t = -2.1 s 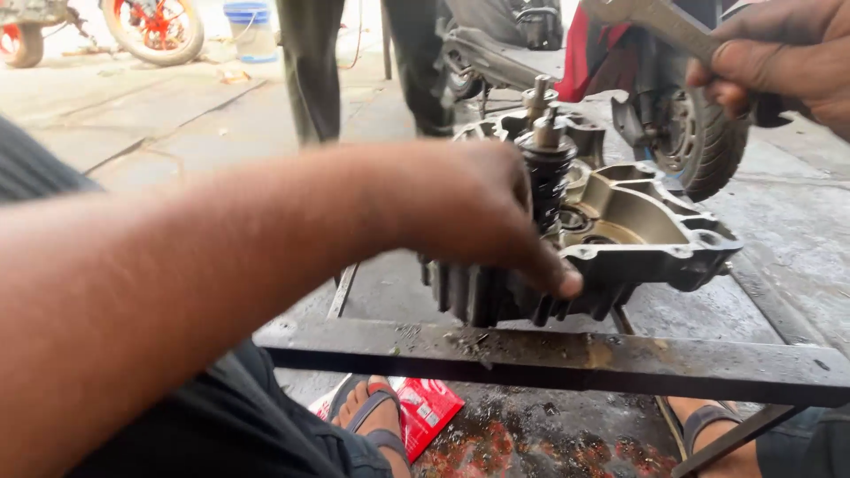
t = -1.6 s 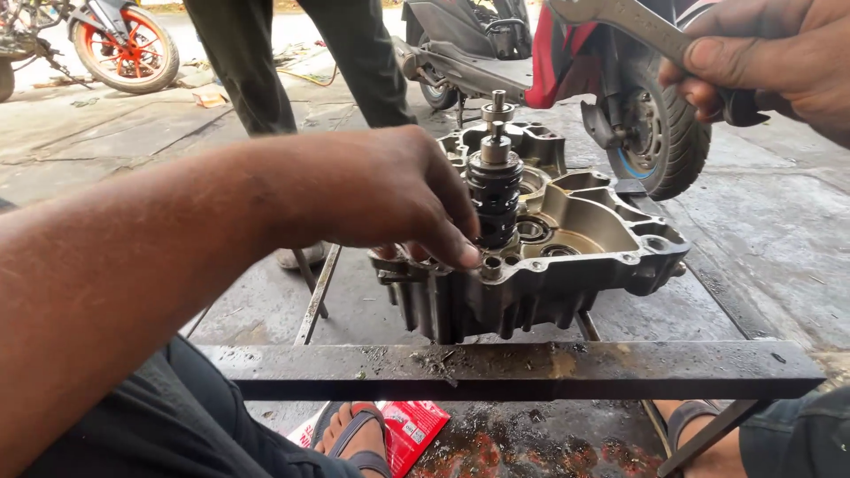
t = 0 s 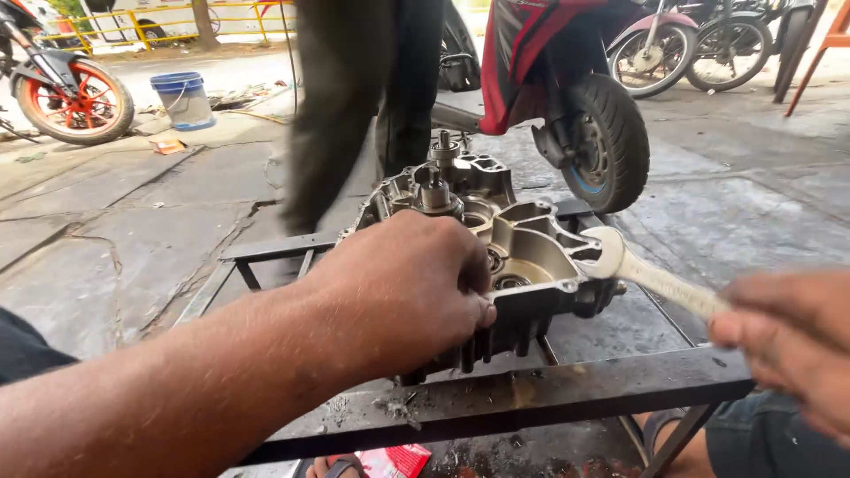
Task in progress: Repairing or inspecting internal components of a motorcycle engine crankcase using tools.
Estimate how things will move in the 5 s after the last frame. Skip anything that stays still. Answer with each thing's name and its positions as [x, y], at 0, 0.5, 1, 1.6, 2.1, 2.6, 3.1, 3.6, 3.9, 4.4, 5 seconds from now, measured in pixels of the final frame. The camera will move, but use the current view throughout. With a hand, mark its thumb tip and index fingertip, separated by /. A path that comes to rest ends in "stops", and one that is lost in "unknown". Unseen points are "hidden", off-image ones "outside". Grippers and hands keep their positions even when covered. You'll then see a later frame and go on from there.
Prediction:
silver open-ended wrench: [691, 295] [695, 301] [708, 264] [700, 224] [686, 302] [678, 312] [695, 289] [762, 218] [743, 230] [775, 216] [746, 288]
left hand: [495, 317]/[482, 307] [540, 286]/[520, 276] [578, 305]/[534, 287] [529, 298]/[535, 283] [531, 298]/[533, 280] [530, 297]/[542, 277] [591, 308]/[564, 273] [624, 295]/[600, 293] [622, 407]/[634, 406] [611, 323]/[616, 296] [578, 264]/[578, 243]
right hand: [739, 312]/[740, 313] [758, 306]/[731, 315] [740, 263]/[740, 285] [712, 303]/[714, 324] [734, 308]/[732, 316] [729, 330]/[738, 333] [756, 284]/[745, 285] [798, 240]/[772, 256] [775, 273]/[748, 281] [785, 279]/[755, 272] [787, 298]/[770, 305]

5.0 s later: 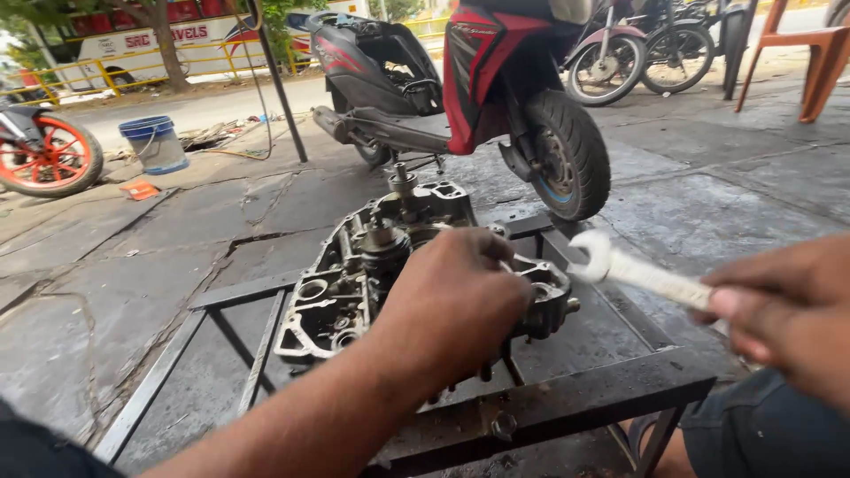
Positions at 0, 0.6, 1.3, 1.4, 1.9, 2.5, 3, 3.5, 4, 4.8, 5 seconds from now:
silver open-ended wrench: [684, 291] [641, 300] [637, 318] [681, 256] [713, 276] [678, 293] [681, 294] [715, 280] [688, 288] [684, 292] [677, 289]
left hand: [509, 291]/[513, 267] [497, 257]/[514, 266] [510, 265]/[504, 272] [506, 279]/[506, 272] [567, 285]/[537, 284] [556, 272]/[536, 270] [560, 265]/[529, 264] [601, 329]/[581, 326] [562, 302]/[544, 300] [575, 298]/[551, 312] [576, 306]/[565, 297]
right hand: [720, 298]/[708, 305] [718, 305]/[703, 302] [680, 297]/[689, 328] [703, 296]/[712, 322] [729, 279]/[718, 309] [710, 298]/[695, 325] [709, 301]/[698, 330] [732, 284]/[710, 311] [716, 300]/[707, 327] [711, 306]/[699, 331] [708, 304]/[700, 328]

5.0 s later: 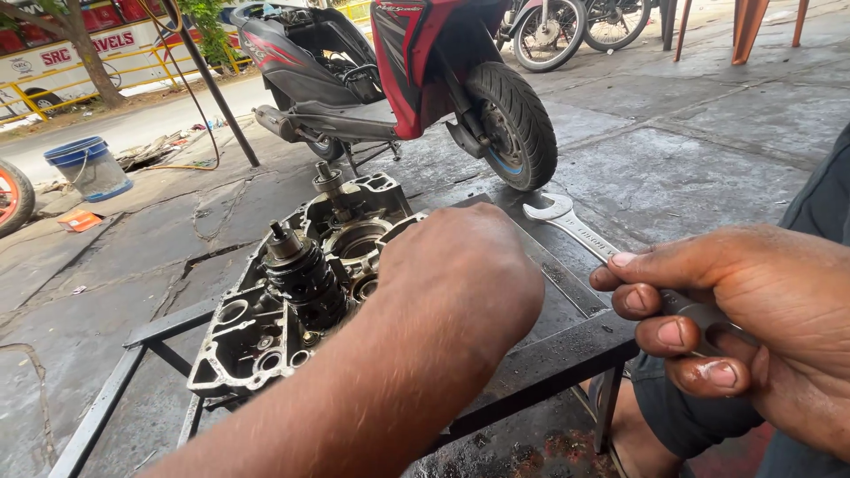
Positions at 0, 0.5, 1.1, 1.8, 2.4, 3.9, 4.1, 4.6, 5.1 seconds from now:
silver open-ended wrench: [604, 251] [603, 254] [602, 262] [596, 264] [591, 267] [590, 271] [588, 271] [599, 264] [598, 206]
left hand: [495, 287]/[490, 277] [499, 279]/[486, 271] [479, 249]/[449, 241] [499, 284]/[486, 280] [482, 281]/[473, 287] [496, 300]/[466, 283] [500, 307]/[474, 302] [500, 331]/[505, 319] [446, 273]/[437, 294]
right hand: [633, 262]/[632, 286] [629, 259]/[623, 289] [617, 260]/[618, 293] [613, 265]/[621, 306] [612, 277]/[622, 320] [606, 271]/[619, 303] [608, 275]/[619, 307] [620, 273]/[624, 304] [615, 238]/[606, 234]

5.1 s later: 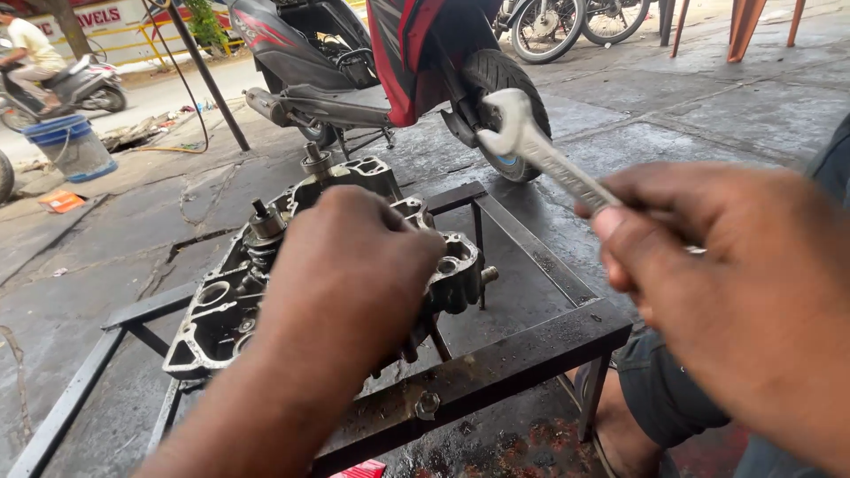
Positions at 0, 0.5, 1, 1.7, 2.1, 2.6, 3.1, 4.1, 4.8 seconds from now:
silver open-ended wrench: [591, 193] [570, 247] [564, 250] [535, 257] [575, 170] [582, 163] [597, 193] [627, 234] [539, 264]
short steel rod: [404, 223] hidden hidden hidden hidden hidden hidden hidden [375, 181]
left hand: [435, 256]/[425, 277] [406, 238]/[396, 243] [422, 249]/[405, 254] [414, 267]/[407, 262] [414, 276]/[403, 266] [414, 273]/[408, 267] [421, 245]/[411, 226] [462, 230]/[459, 234] [372, 170]/[392, 160]
right hand: [607, 225]/[598, 221] [596, 265]/[586, 237] [590, 263]/[581, 226] [578, 275]/[565, 240] [589, 244]/[578, 219] [565, 277]/[561, 255] [614, 228]/[601, 226] [656, 247]/[630, 266] [571, 264]/[561, 235]

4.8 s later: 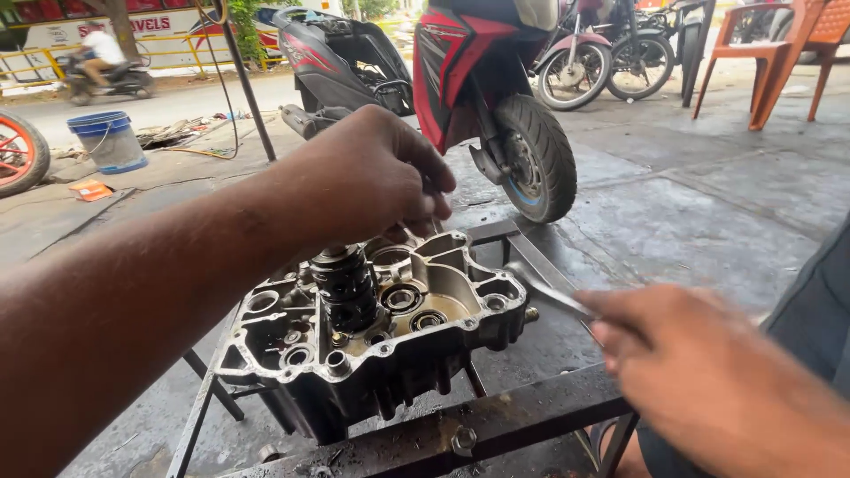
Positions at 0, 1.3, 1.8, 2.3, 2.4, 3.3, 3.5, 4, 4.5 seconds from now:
silver open-ended wrench: [578, 307] [582, 262] [599, 230] [610, 249] [573, 204] [581, 278] [566, 283] [572, 268] [611, 268]
left hand: [434, 203]/[449, 194] [426, 248]/[435, 241] [409, 257]/[420, 254] [420, 256]/[429, 248] [428, 257]/[433, 246] [417, 261]/[428, 255] [414, 256]/[425, 253] [422, 257]/[427, 250] [526, 264]/[533, 256]
right hand: [612, 310]/[600, 280] [592, 304]/[588, 275] [616, 282]/[616, 249] [648, 322]/[622, 274] [620, 270]/[608, 204] [601, 302]/[600, 283] [591, 311]/[592, 287] [597, 296]/[595, 265] [631, 292]/[619, 271]

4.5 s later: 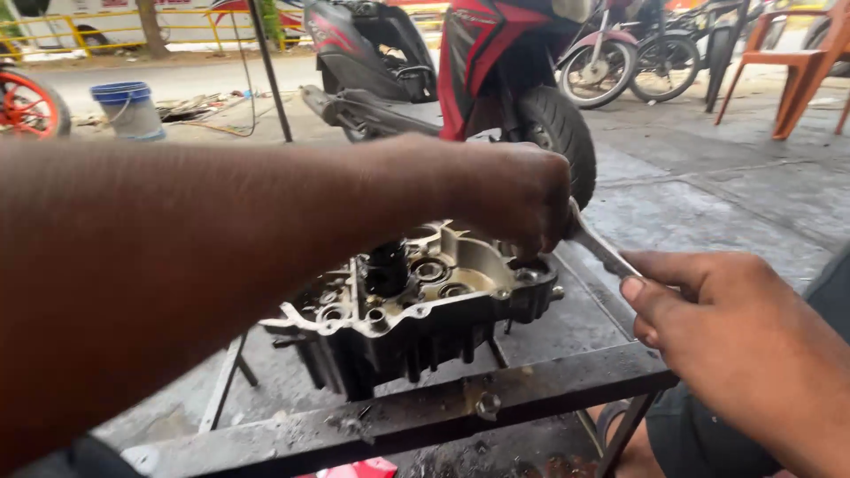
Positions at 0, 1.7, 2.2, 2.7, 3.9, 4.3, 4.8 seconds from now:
silver open-ended wrench: [618, 264] [585, 273] [561, 277] [557, 282] hidden [634, 253] [664, 269]
short steel rod: hidden [489, 103] hidden hidden hidden [563, 215] [507, 172]
left hand: [536, 256]/[543, 249] [468, 129]/[463, 131] [461, 133]/[457, 127] [515, 106]/[505, 97] [477, 171]/[493, 185] [519, 252]/[515, 244] [491, 254]/[493, 246]
right hand: [636, 287]/[625, 268] [617, 307]/[594, 264] [597, 308]/[582, 269] [652, 264]/[645, 230] [602, 287]/[592, 249] [653, 279]/[646, 265] [680, 281]/[668, 272]

